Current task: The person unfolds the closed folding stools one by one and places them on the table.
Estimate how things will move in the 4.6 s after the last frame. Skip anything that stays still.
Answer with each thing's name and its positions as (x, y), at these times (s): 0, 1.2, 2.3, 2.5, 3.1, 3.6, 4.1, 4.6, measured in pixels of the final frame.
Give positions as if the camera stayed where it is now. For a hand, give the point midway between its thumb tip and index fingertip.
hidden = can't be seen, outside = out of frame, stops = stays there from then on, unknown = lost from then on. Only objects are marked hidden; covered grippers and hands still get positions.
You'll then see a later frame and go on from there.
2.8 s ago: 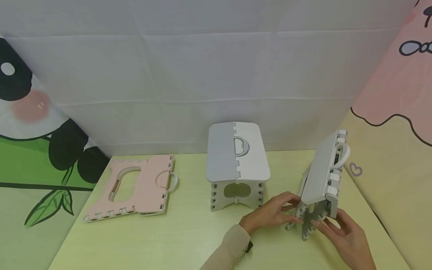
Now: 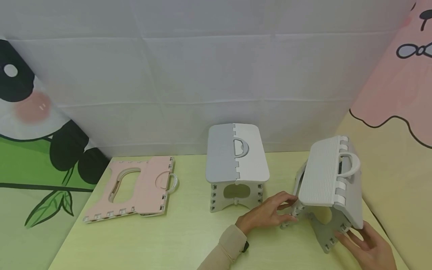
right hand: (333, 223) (342, 226) (347, 227) (346, 227) (347, 223) (354, 223) (365, 224) (369, 222)

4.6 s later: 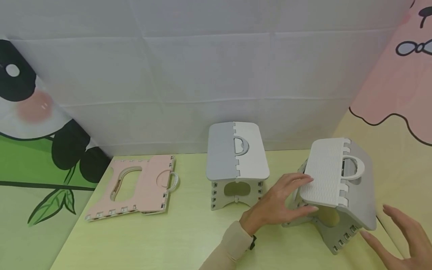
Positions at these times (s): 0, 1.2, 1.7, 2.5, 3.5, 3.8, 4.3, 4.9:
left hand: (306, 196) (316, 200) (314, 200) (313, 198) (312, 196) stops
right hand: (367, 218) (353, 220) (356, 221) (354, 219) (352, 215) (352, 214) (352, 211) (350, 209)

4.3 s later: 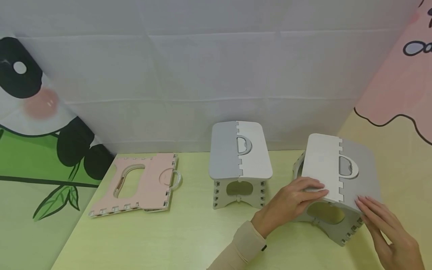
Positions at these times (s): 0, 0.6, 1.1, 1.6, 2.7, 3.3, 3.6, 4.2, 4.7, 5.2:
left hand: (316, 195) (317, 194) (314, 195) (305, 194) (283, 200) (271, 204) (265, 206) (249, 207) (240, 208) (229, 208)
right hand: (355, 212) (353, 210) (348, 209) (336, 206) (303, 209) (284, 214) (277, 215) (260, 215) (251, 215) (240, 213)

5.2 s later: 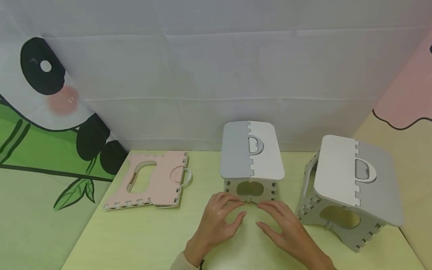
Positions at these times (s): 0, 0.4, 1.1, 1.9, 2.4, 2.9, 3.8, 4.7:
left hand: (239, 208) (231, 209) (218, 209) (202, 208) (192, 207) (184, 206) (169, 204) (154, 200)
right hand: (250, 213) (239, 216) (225, 220) (212, 215) (205, 211) (199, 209) (194, 202) (190, 196)

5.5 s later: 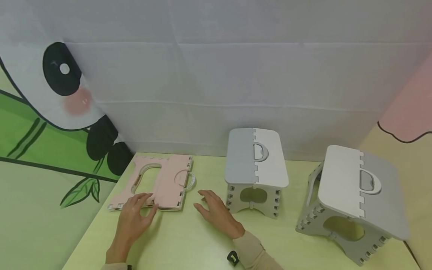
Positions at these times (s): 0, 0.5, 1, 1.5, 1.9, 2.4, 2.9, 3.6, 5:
right hand: (190, 197) (189, 196) (188, 193) (187, 191) (187, 189) (187, 187) (186, 187) (187, 183) (186, 181)

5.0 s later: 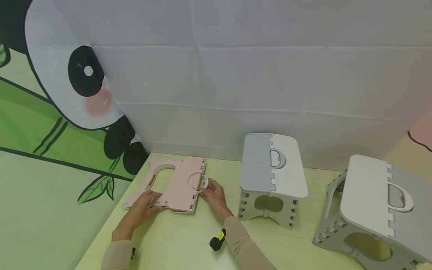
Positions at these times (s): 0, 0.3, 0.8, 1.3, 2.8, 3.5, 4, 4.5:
pink folding stool: (171, 184) (172, 184) (172, 187) (171, 189) (169, 197) stops
left hand: (157, 200) (158, 202) (158, 204) (157, 207) (158, 218) (159, 222) stops

